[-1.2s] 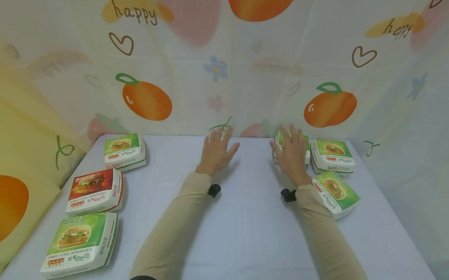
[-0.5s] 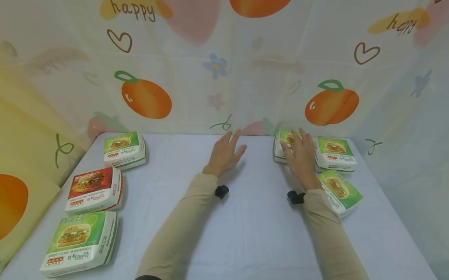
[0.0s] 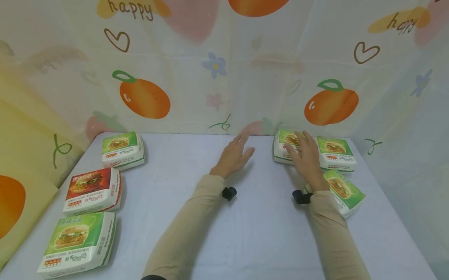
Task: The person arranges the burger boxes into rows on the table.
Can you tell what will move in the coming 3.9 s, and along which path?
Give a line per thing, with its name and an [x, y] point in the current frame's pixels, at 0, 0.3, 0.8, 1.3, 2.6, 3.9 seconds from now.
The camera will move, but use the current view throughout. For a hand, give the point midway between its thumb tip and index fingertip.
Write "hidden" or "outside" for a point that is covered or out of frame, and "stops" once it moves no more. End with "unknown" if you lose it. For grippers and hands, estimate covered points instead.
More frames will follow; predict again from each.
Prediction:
green and white burger box: [290, 146] [290, 146] [290, 146] [289, 146] [272, 145] [260, 145]
left hand: [246, 141] [252, 141] [262, 144] [267, 148] [256, 150] [243, 149]
right hand: [286, 138] [289, 140] [293, 145] [292, 148] [278, 147] [265, 147]

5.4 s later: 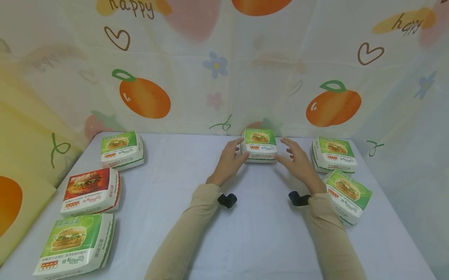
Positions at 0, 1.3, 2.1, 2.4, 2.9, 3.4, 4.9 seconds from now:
green and white burger box: [335, 155] [335, 155] [335, 155] [335, 155] [335, 154] [330, 152] [323, 143]
left hand: [242, 145] [274, 150] [297, 152] [303, 154] [312, 158] [312, 160] [301, 156]
right hand: [274, 147] [309, 158] [336, 160] [342, 161] [343, 163] [339, 164] [334, 156]

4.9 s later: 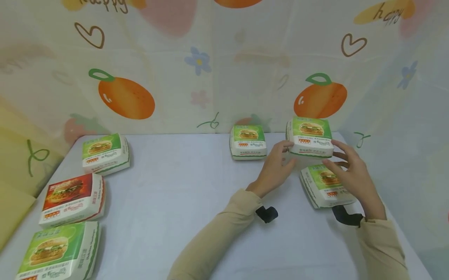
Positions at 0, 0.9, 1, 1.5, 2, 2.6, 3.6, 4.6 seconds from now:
green and white burger box: [310, 137] [286, 136] [284, 136] [264, 134] [244, 132] [225, 129] [205, 137] [202, 143]
left hand: [289, 151] [266, 145] [263, 145] [245, 144] [225, 142] [206, 137] [187, 141] [187, 147]
right hand: [322, 150] [301, 147] [298, 147] [279, 144] [258, 141] [238, 140] [217, 146] [212, 154]

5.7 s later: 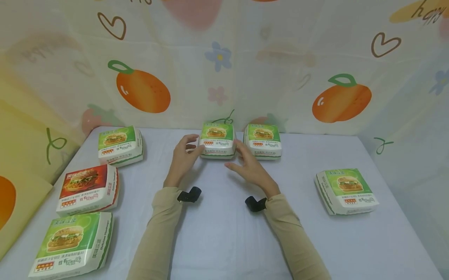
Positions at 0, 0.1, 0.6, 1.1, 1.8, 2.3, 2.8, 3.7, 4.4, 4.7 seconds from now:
green and white burger box: [347, 191] [347, 191] [347, 191] [347, 191] [347, 191] [347, 191] [347, 191] [347, 191] [343, 191] [336, 189]
left hand: [197, 141] [197, 140] [201, 137] [224, 142] [258, 160] [277, 167] [294, 175] [315, 188] [319, 189] [314, 187]
right hand: [226, 151] [225, 151] [228, 150] [244, 148] [276, 155] [300, 160] [319, 166] [351, 174] [347, 180] [343, 179]

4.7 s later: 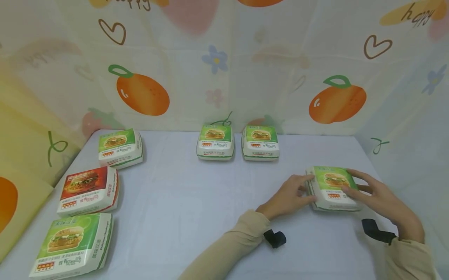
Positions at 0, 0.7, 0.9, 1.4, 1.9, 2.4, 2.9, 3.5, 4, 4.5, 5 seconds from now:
green and white burger box: [333, 188] [314, 184] [308, 183] [296, 182] [286, 184] [274, 183] [268, 183] stops
left hand: [311, 186] [294, 181] [289, 180] [278, 179] [267, 180] [255, 178] [248, 176] [247, 175] [247, 176] [246, 175] [244, 173]
right hand: [340, 178] [321, 174] [315, 173] [302, 173] [292, 175] [282, 176] [277, 178] stops

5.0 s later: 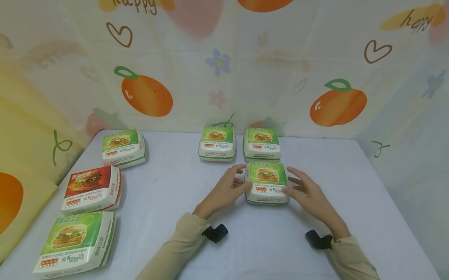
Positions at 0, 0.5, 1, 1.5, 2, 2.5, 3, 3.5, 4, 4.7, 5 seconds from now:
left hand: [245, 174] [236, 168] [218, 165] [195, 168] [176, 173] [157, 180] [132, 191] [106, 204] [74, 217] [60, 227] [64, 230]
right hand: [279, 177] [279, 173] [261, 172] [240, 175] [223, 177] [210, 185] [192, 191] [176, 198] [159, 207] [139, 220] [127, 232]

